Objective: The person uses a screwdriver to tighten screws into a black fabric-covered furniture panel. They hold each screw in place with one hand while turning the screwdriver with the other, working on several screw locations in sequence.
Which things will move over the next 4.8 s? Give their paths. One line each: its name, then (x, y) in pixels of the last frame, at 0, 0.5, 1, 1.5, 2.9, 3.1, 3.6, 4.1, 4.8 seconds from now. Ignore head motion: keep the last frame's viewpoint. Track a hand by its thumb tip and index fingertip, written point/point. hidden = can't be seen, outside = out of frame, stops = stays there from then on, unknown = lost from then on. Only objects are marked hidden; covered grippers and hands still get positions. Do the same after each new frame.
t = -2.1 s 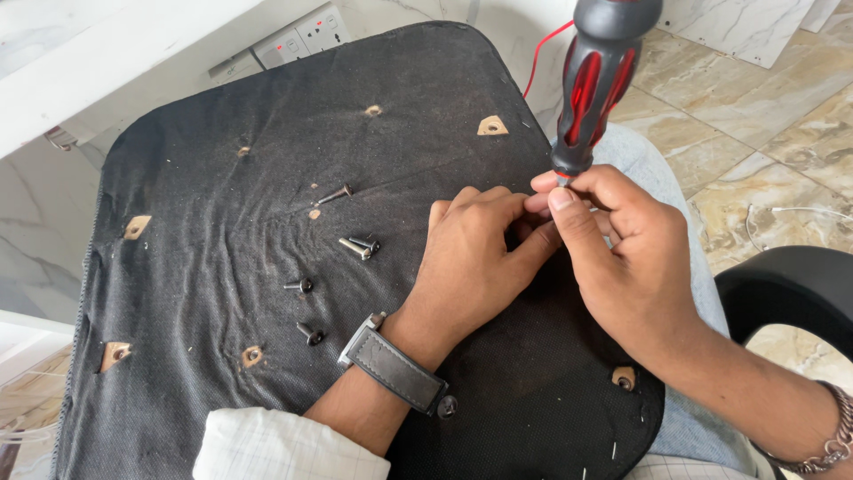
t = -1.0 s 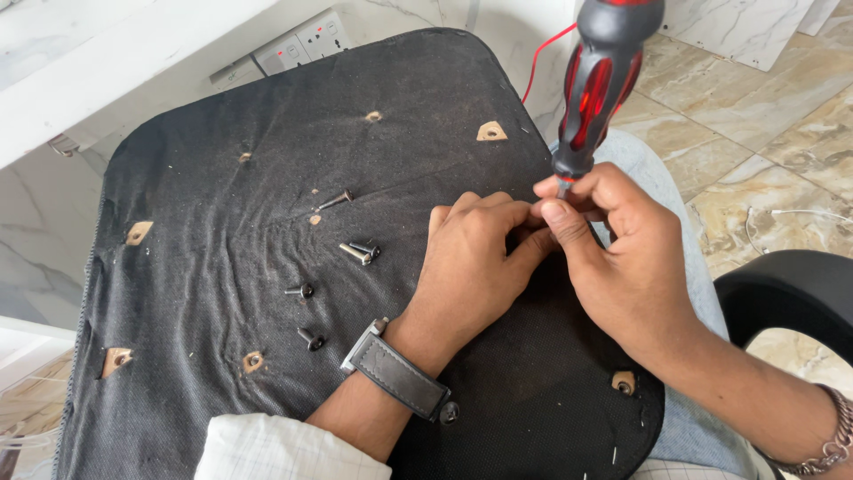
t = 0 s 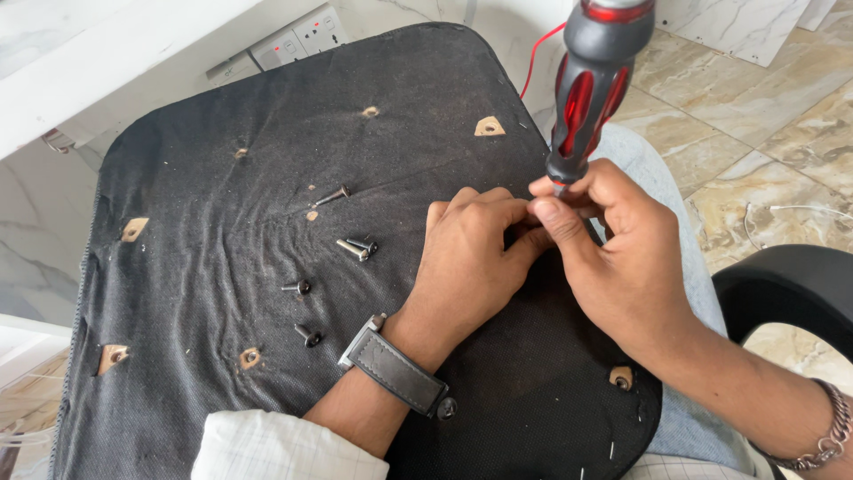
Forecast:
red and black screwdriver: (584, 123) (592, 130) (604, 114) (611, 118) (575, 120) (574, 119) (563, 127) (595, 109) (452, 152)
left hand: (548, 233)/(537, 223) (548, 236)/(539, 223) (554, 232)/(534, 230) (556, 232)/(534, 230) (547, 233)/(534, 228) (547, 232)/(532, 229) (506, 221)/(493, 201) (406, 264)/(383, 231) (375, 262)/(373, 237)
right hand: (538, 204)/(546, 199) (539, 201)/(556, 198) (556, 197)/(541, 185) (547, 200)/(543, 190) (543, 200)/(540, 197) (542, 202)/(538, 196) (537, 207)/(539, 208) (553, 193)/(548, 193) (439, 247)/(435, 242)

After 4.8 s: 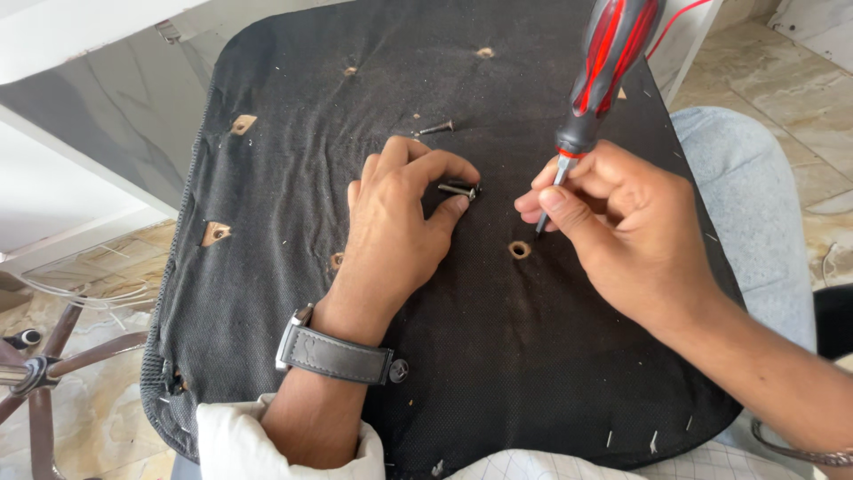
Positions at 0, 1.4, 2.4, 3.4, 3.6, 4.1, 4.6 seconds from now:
red and black screwdriver: (592, 96) (672, 114) (727, 108) (711, 108) stops
silver screw: (457, 191) (522, 222) (544, 233) (546, 239) (541, 234) stops
left hand: (467, 203)/(471, 177) (533, 240)/(521, 206) (552, 247)/(534, 241) (560, 262)/(541, 242) (549, 248)/(537, 234) (547, 248)/(533, 232) (541, 252)/(523, 242)
right hand: (547, 196)/(542, 191) (568, 188)/(568, 178) (603, 171)/(601, 167) (589, 184)/(589, 181) stops

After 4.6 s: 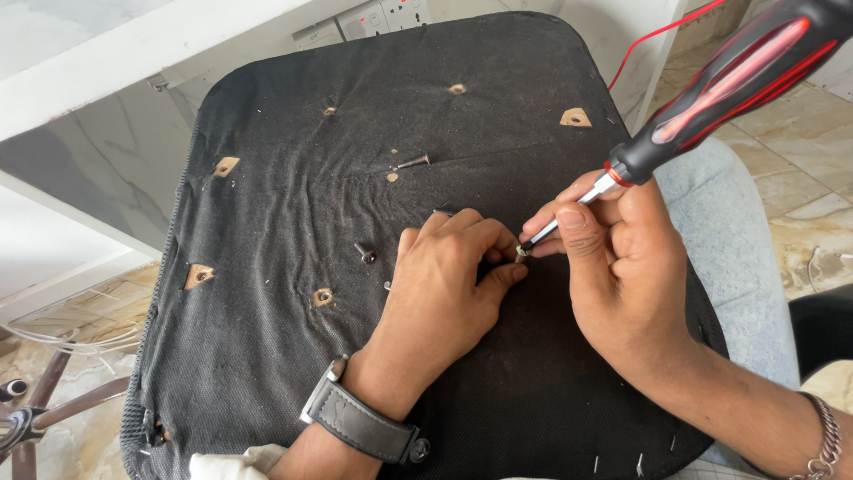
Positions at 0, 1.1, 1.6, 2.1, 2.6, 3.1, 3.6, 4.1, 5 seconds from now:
red and black screwdriver: (669, 133) (678, 131) (663, 124) (659, 137) (649, 139) (599, 106) (564, 115) (573, 129) (555, 126)
left hand: (527, 274)/(508, 264) (525, 269)/(512, 256) (530, 277)/(521, 260) (494, 264)/(489, 213) (524, 271)/(507, 254) (511, 273)/(503, 256) (514, 282)/(504, 258) (513, 276)/(502, 258) (523, 277)/(503, 253)
right hand: (563, 207)/(567, 200) (565, 201)/(566, 196) (563, 204)/(569, 198) (554, 201)/(562, 194) (549, 208)/(555, 200) (532, 194)/(533, 187) (511, 223)/(527, 224) (520, 212)/(515, 215) (517, 216)/(514, 212)

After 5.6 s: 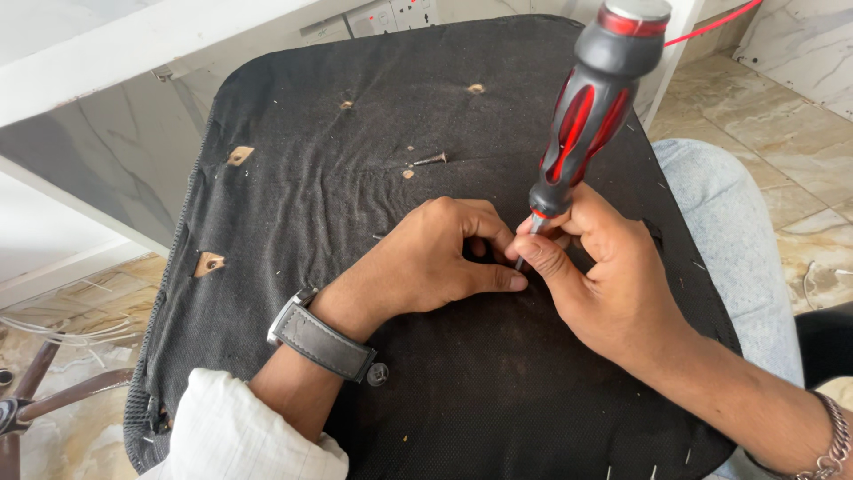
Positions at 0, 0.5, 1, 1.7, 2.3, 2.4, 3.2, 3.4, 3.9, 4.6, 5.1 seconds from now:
red and black screwdriver: (569, 151) (573, 142) (583, 134) (581, 136) (574, 137) (570, 138) (564, 147) (544, 136) (550, 135) (564, 137) (571, 143)
left hand: (524, 287)/(514, 264) (524, 282)/(521, 264) (518, 268)/(519, 258) (520, 267)/(515, 254) (519, 270)/(516, 252) (519, 271)/(516, 253) (523, 281)/(513, 260) (523, 278)/(507, 264) (520, 275)/(508, 259) (525, 280)/(516, 260) (528, 280)/(517, 262)
right hand: (517, 239)/(526, 230) (524, 237)/(528, 232) (528, 225)/(532, 221) (526, 228)/(527, 221) (530, 227)/(519, 217) (531, 222)/(515, 214) (521, 235)/(519, 230) (527, 224)/(510, 220) (527, 223)/(512, 221) (524, 225)/(530, 226) (522, 231)/(532, 228)

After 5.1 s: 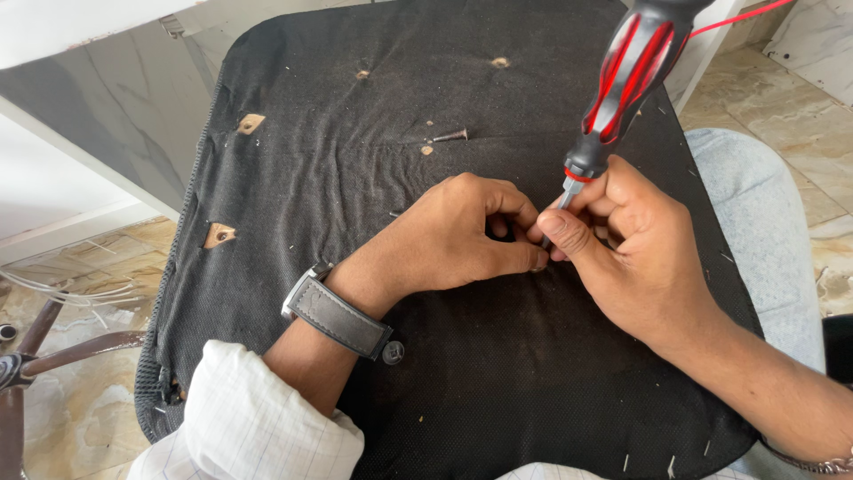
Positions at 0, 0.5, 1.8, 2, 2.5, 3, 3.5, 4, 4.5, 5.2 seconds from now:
red and black screwdriver: (606, 120) (601, 125) (594, 133) (584, 126) (587, 124) (590, 129) (602, 133) stops
left hand: (549, 263)/(538, 245) (542, 260)/(526, 244) (545, 265)/(536, 244) (542, 263)/(522, 250) (541, 262)/(518, 249) (544, 263)/(524, 247) (547, 265)/(524, 248) (547, 263)/(529, 244) (553, 265)/(536, 243) (547, 263)/(527, 246)
right hand: (547, 212)/(557, 210) (546, 219)/(540, 213) (535, 226)/(550, 223) (549, 218)/(529, 207) (548, 215)/(535, 218) (543, 221)/(539, 221) (541, 221)/(544, 220) (532, 226)/(548, 219) (541, 229)/(552, 218) (550, 220)/(541, 223)

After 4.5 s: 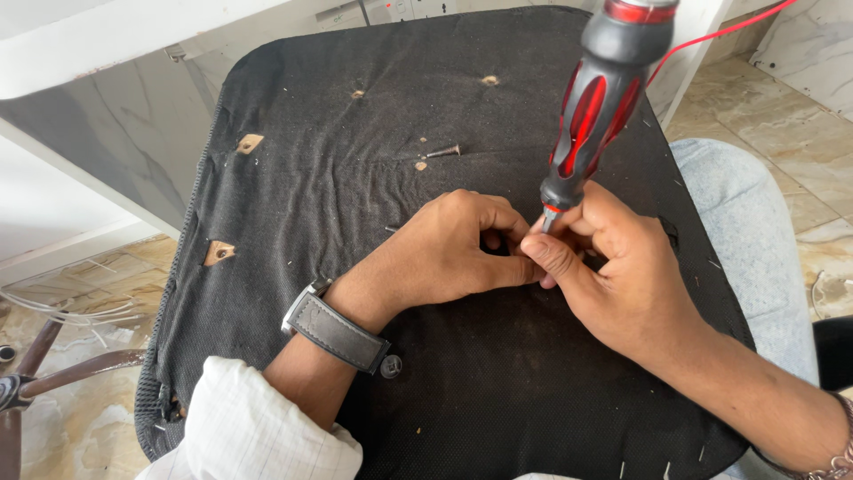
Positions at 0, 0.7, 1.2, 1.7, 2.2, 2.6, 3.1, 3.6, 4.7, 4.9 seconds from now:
left hand: (542, 273)/(526, 252) (536, 272)/(517, 256) (536, 272)/(520, 255) (536, 271)/(511, 258) (534, 272)/(505, 260) (534, 270)/(502, 259) (535, 270)/(505, 257) (541, 272)/(517, 257) (535, 271)/(511, 260) (536, 268)/(515, 254)
right hand: (528, 239)/(539, 228) (537, 230)/(529, 233) (533, 232)/(538, 231) (539, 226)/(529, 228) (542, 229)/(530, 228) (540, 227)/(524, 227) (540, 228)/(520, 221) (554, 227)/(525, 234) (537, 232)/(538, 233) (539, 232)/(531, 223)

